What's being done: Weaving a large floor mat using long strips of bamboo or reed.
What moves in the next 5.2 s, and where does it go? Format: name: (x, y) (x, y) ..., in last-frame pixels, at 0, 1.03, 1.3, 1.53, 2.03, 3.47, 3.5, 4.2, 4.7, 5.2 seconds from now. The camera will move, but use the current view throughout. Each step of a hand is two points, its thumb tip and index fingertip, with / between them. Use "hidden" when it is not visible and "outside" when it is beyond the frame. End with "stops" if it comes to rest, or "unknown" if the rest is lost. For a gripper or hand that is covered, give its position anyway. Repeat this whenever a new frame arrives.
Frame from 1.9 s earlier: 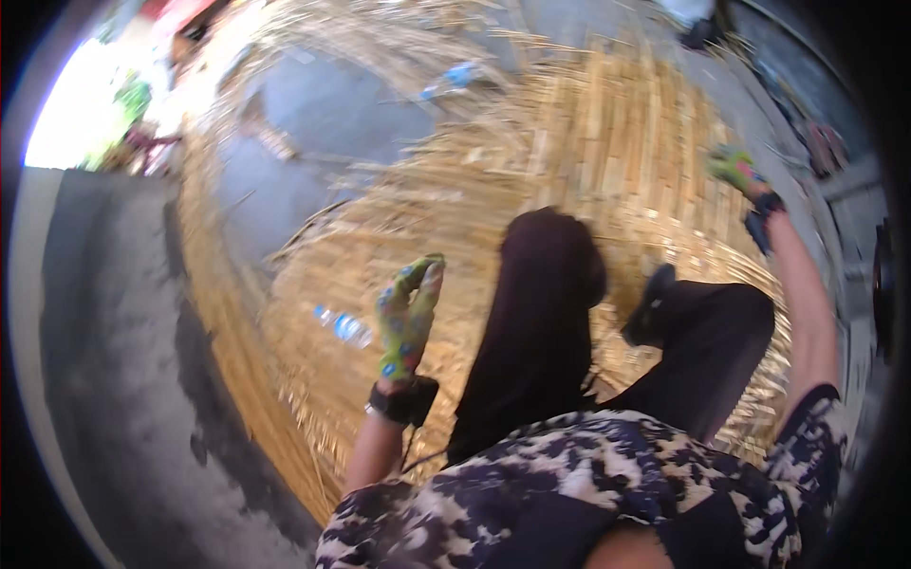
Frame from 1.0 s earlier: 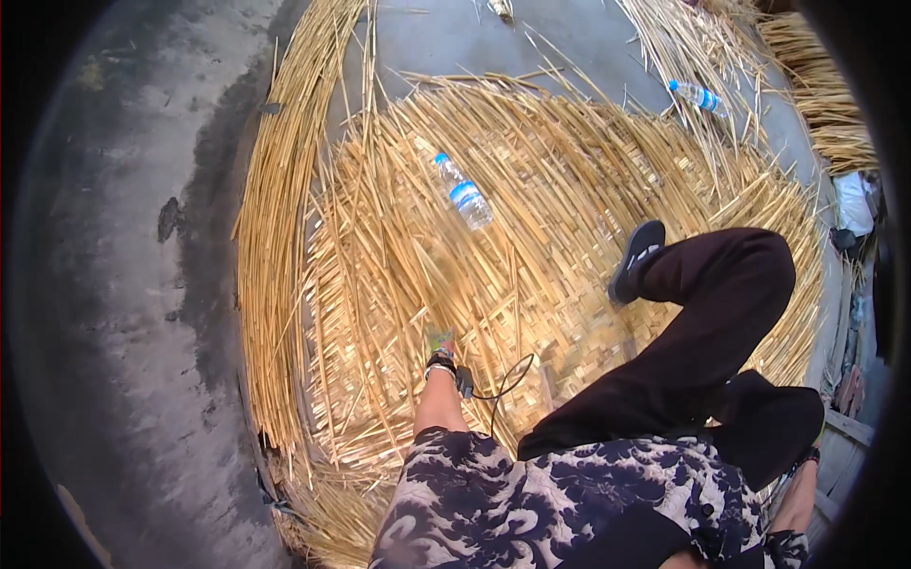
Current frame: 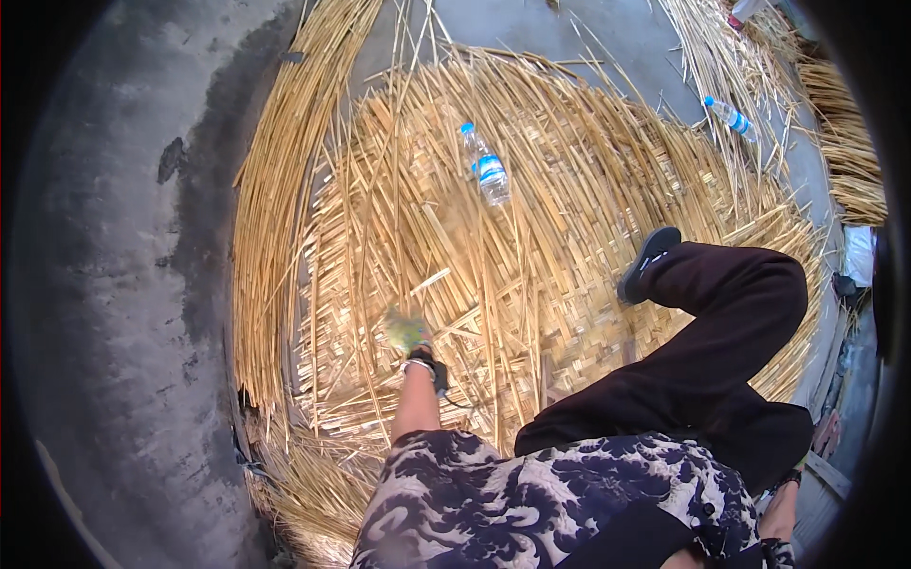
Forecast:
long flattened reed strip: hidden hidden (473, 226) (467, 223) (553, 172) (821, 309) (819, 309) (816, 332) (816, 337) (818, 329)
left hand: (417, 308)/(390, 314) (453, 292)/(424, 271) (480, 294)/(465, 282) (476, 299)/(469, 296) (560, 220)/(569, 220) (835, 255)/(830, 254) (834, 257)/(831, 256) (837, 293)/(831, 291) (841, 310)/(835, 298) (843, 290)/(838, 293)

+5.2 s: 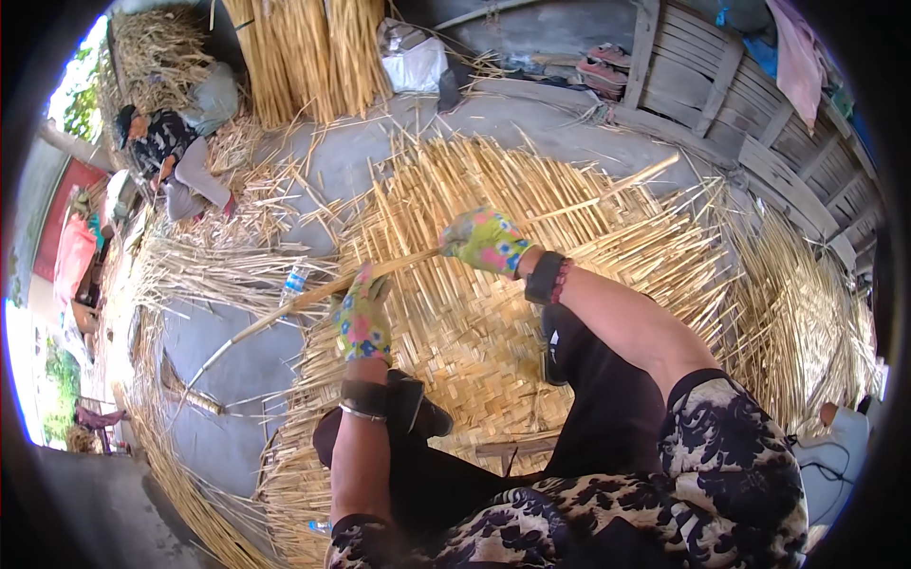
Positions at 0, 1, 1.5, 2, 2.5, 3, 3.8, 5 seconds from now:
long flattened reed strip: (427, 255) (420, 257) (415, 268) (440, 265) (431, 269) (433, 263) (447, 256) (391, 269)
left hand: (347, 273)/(361, 261) (386, 261)/(375, 255) (392, 273)/(380, 274) (406, 278)/(408, 273) (390, 279)/(385, 278) (325, 286)/(330, 281) (376, 270)/(386, 262) (360, 269)/(375, 264)
right hand: (452, 248)/(447, 243) (461, 271)/(453, 256) (448, 273)/(457, 249) (435, 277)/(435, 255) (473, 266)/(468, 254) (491, 260)/(493, 252) (477, 260)/(479, 255) (455, 247)/(461, 248)

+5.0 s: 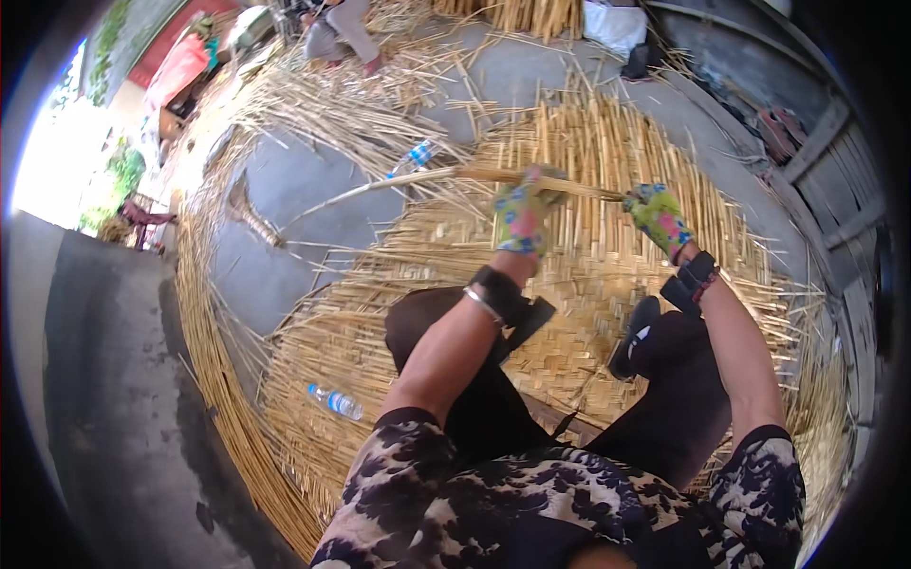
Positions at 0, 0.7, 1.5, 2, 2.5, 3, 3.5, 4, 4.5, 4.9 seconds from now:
long flattened reed strip: (555, 184) (465, 145) (445, 148) (433, 163) (431, 162) (498, 141) (555, 156) (532, 161) stops
left hand: (536, 166)/(548, 170) (509, 145)/(513, 142) (527, 149)/(536, 149) (597, 212)/(599, 203) (491, 157)/(492, 147) (584, 173)/(582, 167) (596, 176)/(594, 162) (583, 179)/(581, 169) (588, 184)/(588, 174) (577, 179)/(574, 169)
right hand: (624, 199)/(627, 203) (606, 191)/(595, 188) (698, 273)/(697, 271) (547, 166)/(535, 153) (608, 183)/(607, 179) (610, 184)/(603, 191) (620, 187)/(613, 192) (599, 185)/(593, 188) (616, 192)/(607, 187) (605, 188)/(598, 194)

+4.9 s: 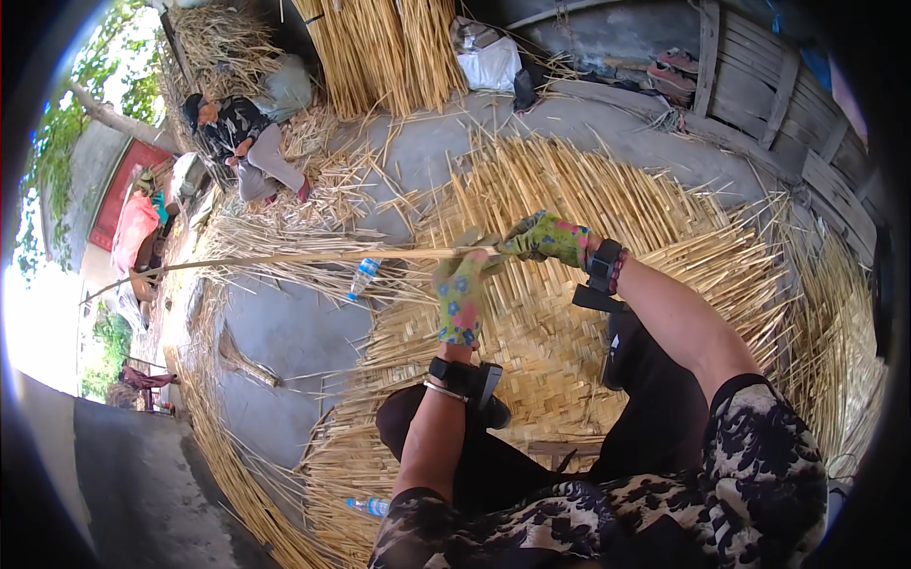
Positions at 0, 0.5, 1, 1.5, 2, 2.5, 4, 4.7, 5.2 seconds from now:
long flattened reed strip: (441, 253) (447, 254) (440, 250) (481, 240) (555, 212) (584, 190) hidden hidden hidden
left hand: (478, 251)/(474, 243) (469, 256)/(465, 248) (478, 255)/(468, 246) (450, 247)/(441, 236) (530, 213)/(526, 207) (553, 252)/(554, 252) (563, 241)/(582, 252) (571, 248)/(581, 254) (577, 260)/(581, 262)
right hand: (505, 246)/(507, 251) (500, 251)/(501, 247) (520, 245)/(505, 248) (520, 241)/(528, 241) (579, 217)/(579, 214) (636, 216)/(634, 218) (627, 238)/(622, 241) (615, 245)/(611, 243) (625, 242)/(617, 242)

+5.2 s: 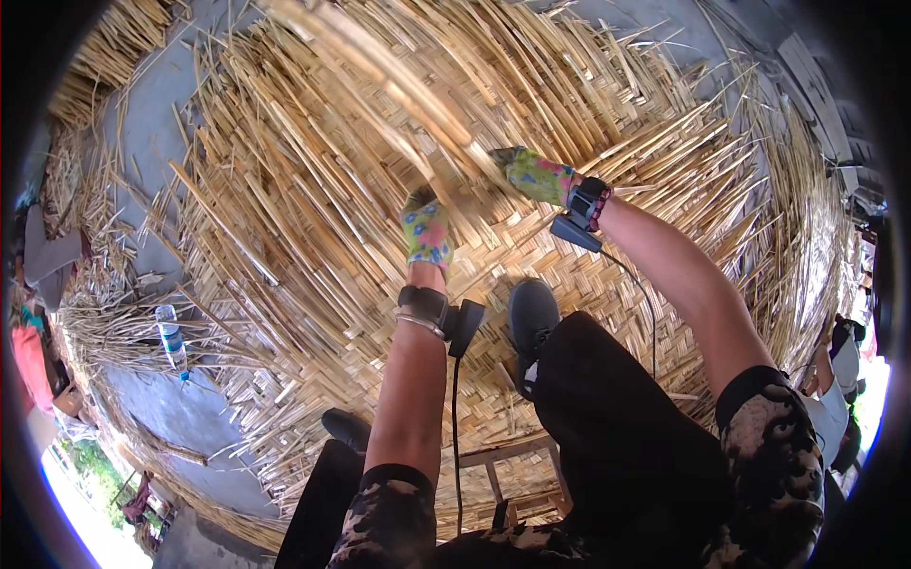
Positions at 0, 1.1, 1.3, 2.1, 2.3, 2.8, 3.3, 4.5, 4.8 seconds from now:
long flattened reed strip: hidden (467, 196) (465, 195) (470, 207) (477, 191) (467, 218) (463, 235) (388, 298) (388, 298)
left hand: (427, 219)/(435, 211) (420, 210)/(413, 203) (421, 211)/(414, 205) (411, 292)/(404, 274) (398, 293)/(394, 278) (411, 246)/(400, 240) (427, 266)/(413, 256) (349, 261)/(336, 246) (362, 263)/(352, 262)
right hand: (515, 159)/(497, 155) (492, 159)/(492, 163) (499, 172)/(496, 169) (518, 174)/(518, 153) (520, 172)/(518, 153) (526, 174)/(524, 159) (531, 192)/(539, 176) (452, 232)/(438, 221) (457, 208)/(434, 209)

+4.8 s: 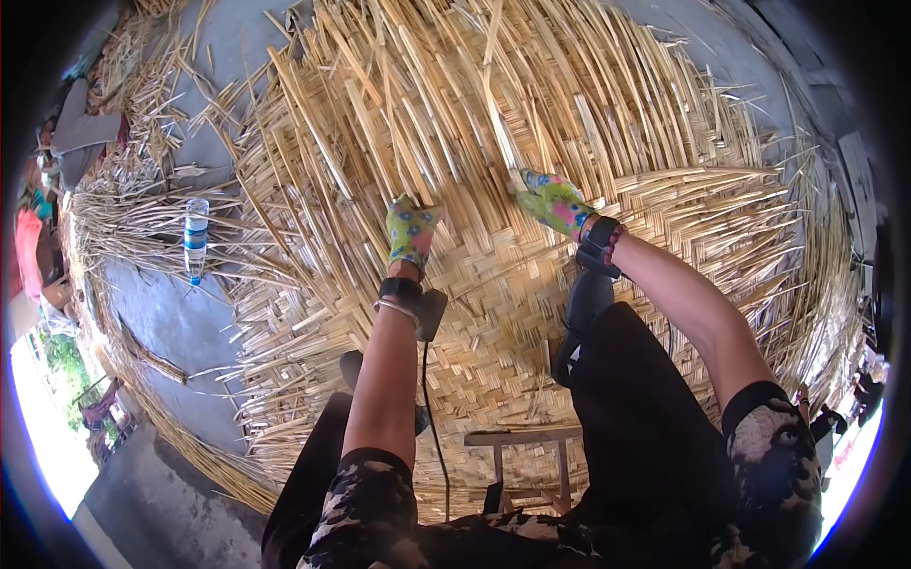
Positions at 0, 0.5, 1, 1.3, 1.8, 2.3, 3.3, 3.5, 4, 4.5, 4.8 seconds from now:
left hand: (437, 207)/(425, 204) (444, 204)/(442, 200) (431, 219)/(439, 206) (385, 189)/(405, 173) (428, 222)/(430, 205) (404, 250)/(401, 240) (353, 274)/(347, 255) (349, 265)/(340, 252) (344, 238)/(362, 232) (314, 273)/(320, 248) (327, 299)/(328, 283)
right hand: (546, 183)/(521, 178) (516, 194)/(508, 185) (520, 176)/(506, 171) (536, 181)/(514, 171) (509, 211)/(503, 208) (492, 206)/(506, 167) (420, 262)/(421, 257) (432, 256)/(424, 242) (427, 250)/(423, 240) (422, 251)/(409, 231) (438, 261)/(407, 235)

